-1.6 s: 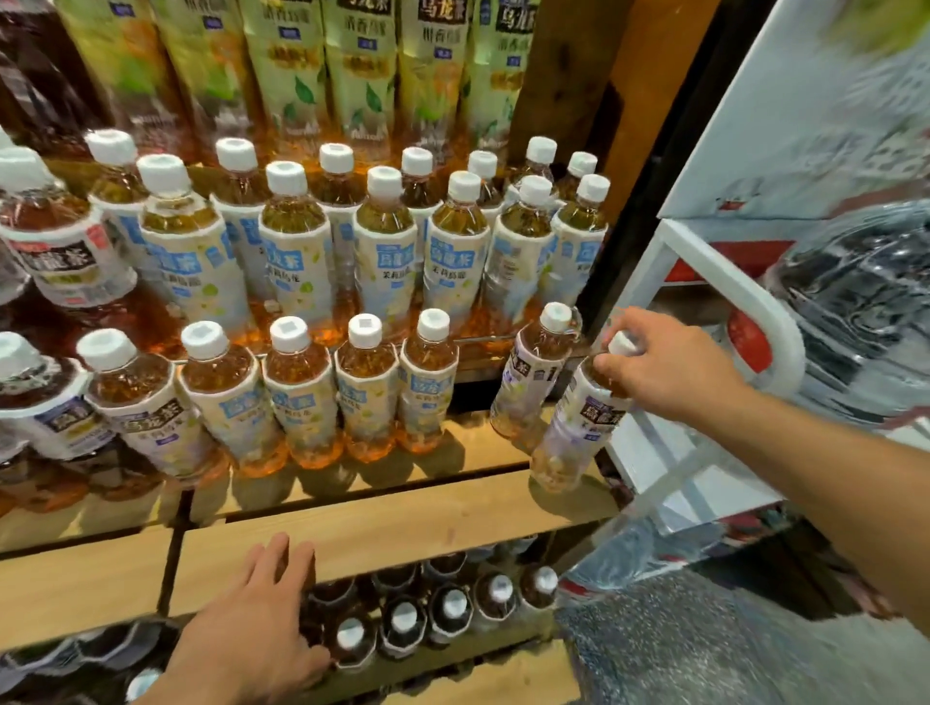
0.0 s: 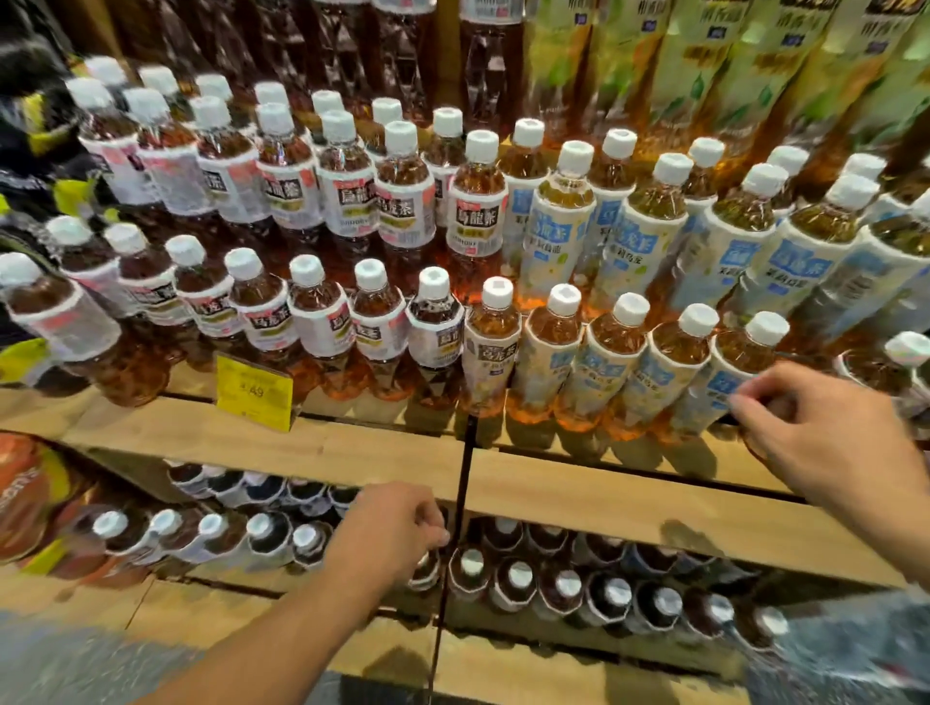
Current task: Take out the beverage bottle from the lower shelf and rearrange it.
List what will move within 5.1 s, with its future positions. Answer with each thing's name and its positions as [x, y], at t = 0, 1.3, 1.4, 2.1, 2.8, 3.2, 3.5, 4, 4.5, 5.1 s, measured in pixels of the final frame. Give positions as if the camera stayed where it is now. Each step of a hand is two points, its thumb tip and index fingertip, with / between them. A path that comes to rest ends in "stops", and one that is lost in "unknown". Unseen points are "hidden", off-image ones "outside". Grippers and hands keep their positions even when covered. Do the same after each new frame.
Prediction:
purple-label amber tea bottle: [491, 353] [657, 501] [720, 498] [769, 389] [793, 374] stops
left hand: [447, 523]/[440, 526] [649, 572]/[650, 456] [746, 586]/[734, 459] [806, 499]/[773, 407] [512, 437]/[500, 467] [234, 434]/[228, 443] [161, 464]/[170, 466] [215, 585]/[232, 591] [304, 582]/[307, 587] [278, 601]/[278, 603]
right hand: [732, 392]/[742, 406] [679, 438]/[706, 420] [753, 431]/[786, 424] [813, 321]/[820, 319] [688, 373]/[693, 393] [410, 387]/[416, 409] [375, 428]/[369, 448] [375, 591]/[375, 609] [327, 565]/[352, 559] [334, 571]/[355, 568]

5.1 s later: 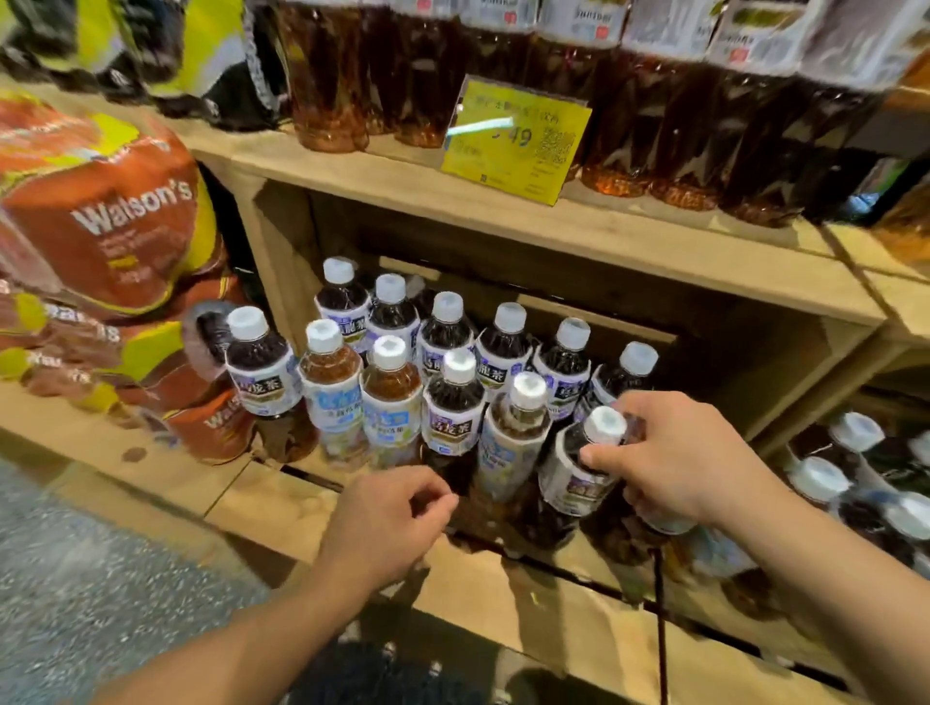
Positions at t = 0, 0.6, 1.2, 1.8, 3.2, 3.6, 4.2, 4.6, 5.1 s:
blue-label jasmine tea bottle: [510, 445] [507, 448] [500, 452] [725, 640] outside outside outside stops
red-and-white-label oolong tea bottle: [876, 535] [876, 535] [876, 535] [876, 535] [871, 664] [749, 583] [485, 508] [516, 456] [510, 462]
left hand: [459, 495]/[457, 500] [416, 398]/[415, 360] [408, 359]/[401, 313] [741, 470]/[701, 481] outside [822, 524]/[796, 483] [536, 441]/[511, 419] [535, 400]/[532, 379] [547, 439]/[558, 361]
right hand: [576, 451]/[616, 449] [502, 397]/[523, 367] [502, 397]/[525, 369] [698, 543]/[709, 493] outside [917, 535]/[883, 476] [703, 403]/[709, 381] [585, 428]/[578, 408] [599, 424]/[580, 402]

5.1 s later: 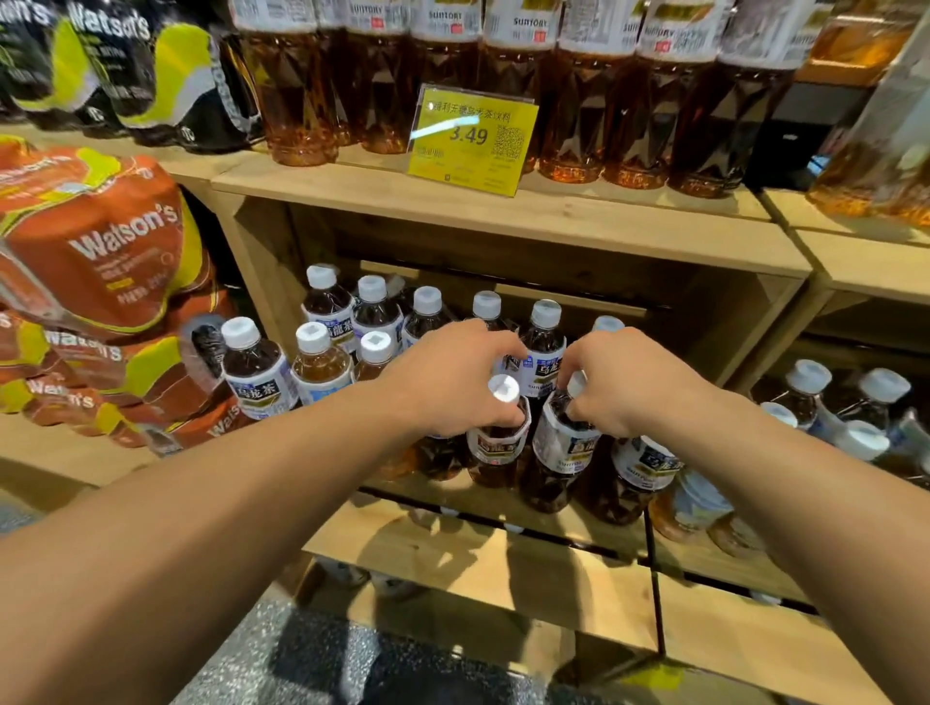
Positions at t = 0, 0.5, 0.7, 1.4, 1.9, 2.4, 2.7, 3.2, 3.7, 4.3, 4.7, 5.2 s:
white-label dark oolong tea bottle: [562, 443] [557, 439] [554, 441] [555, 440] [564, 420] stops
blue-label jasmine tea bottle: [378, 359] [378, 359] [378, 359] [378, 359] [379, 415] [391, 456] [554, 494] outside outside outside outside hidden
white-label dark oolong tea bottle: outside outside outside outside outside outside outside outside outside outside [766, 615] hidden
left hand: [528, 411]/[532, 341] [517, 396]/[495, 378] [514, 389]/[493, 375] [518, 390]/[511, 331] [394, 371]/[380, 339] [422, 388]/[392, 364] [556, 452]/[532, 417] outside outside outside [846, 561]/[785, 514] unknown
right hand: [575, 394]/[558, 376] [566, 395]/[548, 372] [562, 392]/[548, 373] [564, 395]/[547, 361] [477, 372]/[472, 339] [404, 443]/[421, 384] [501, 494]/[533, 434] [865, 617]/[888, 575] outside outside outside unknown

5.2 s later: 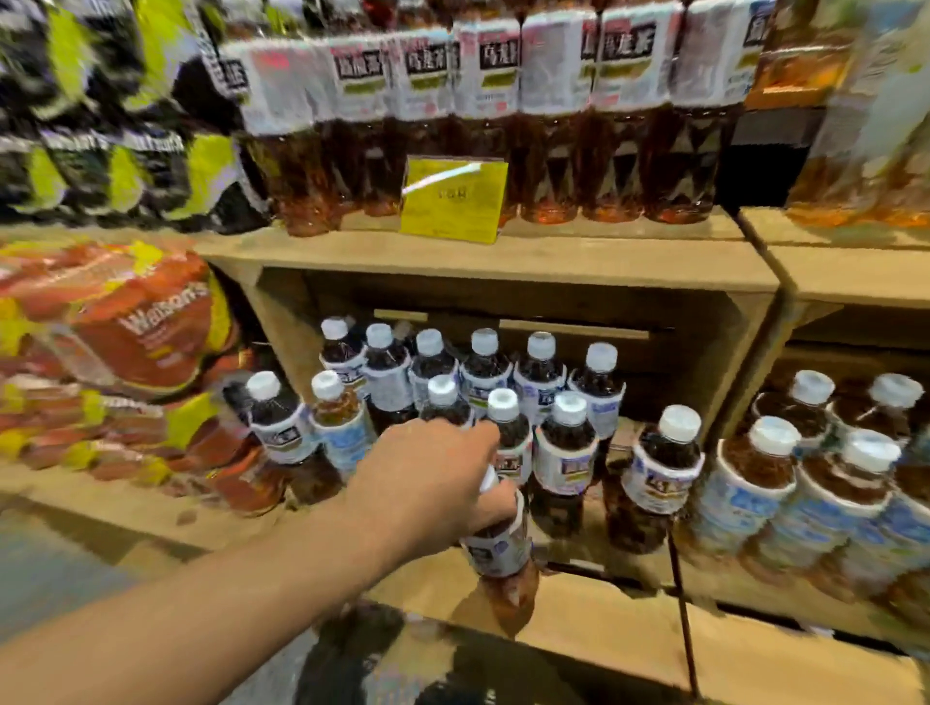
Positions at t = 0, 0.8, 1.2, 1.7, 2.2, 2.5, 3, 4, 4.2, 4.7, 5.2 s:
blue-label jasmine tea bottle: [344, 432] [344, 432] [344, 432] [368, 451] [399, 477] [425, 498] [818, 593] outside outside outside outside

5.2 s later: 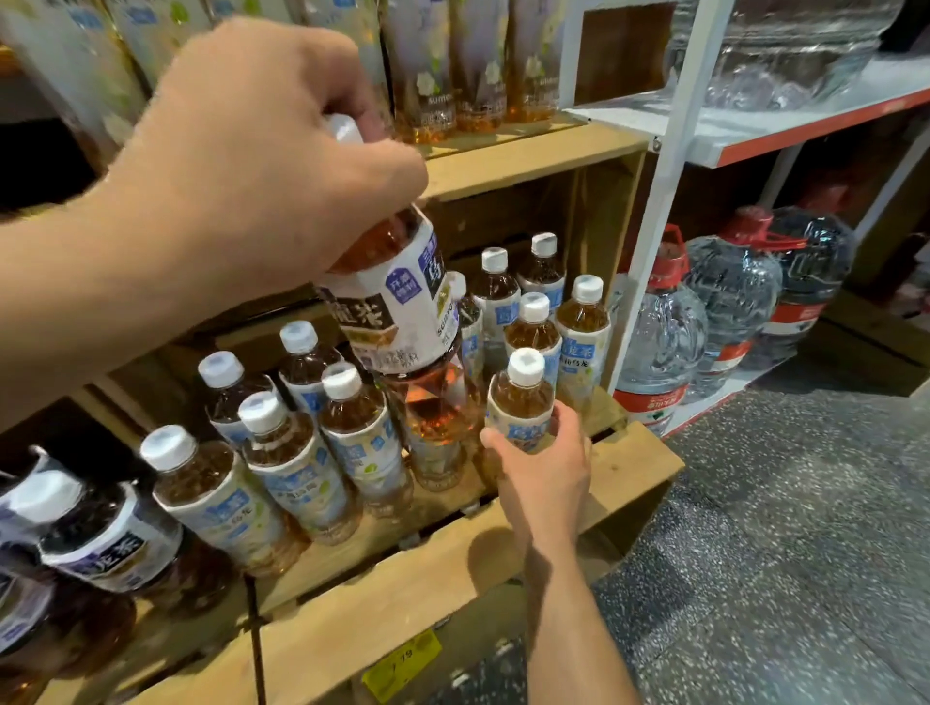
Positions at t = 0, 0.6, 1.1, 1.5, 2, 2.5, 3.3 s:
blue-label jasmine tea bottle: [517, 417] [487, 394] [474, 395] [474, 395] hidden hidden hidden
white-label dark oolong tea bottle: [395, 308] [337, 384] [249, 466] [105, 542] outside outside outside
left hand: [419, 145]/[376, 164] [367, 254]/[317, 259] [236, 363]/[205, 369] [8, 502]/outside outside outside outside
right hand: [487, 432]/[541, 402] [473, 413]/[524, 381] [305, 473]/[301, 421] [30, 629]/[120, 495] outside outside outside

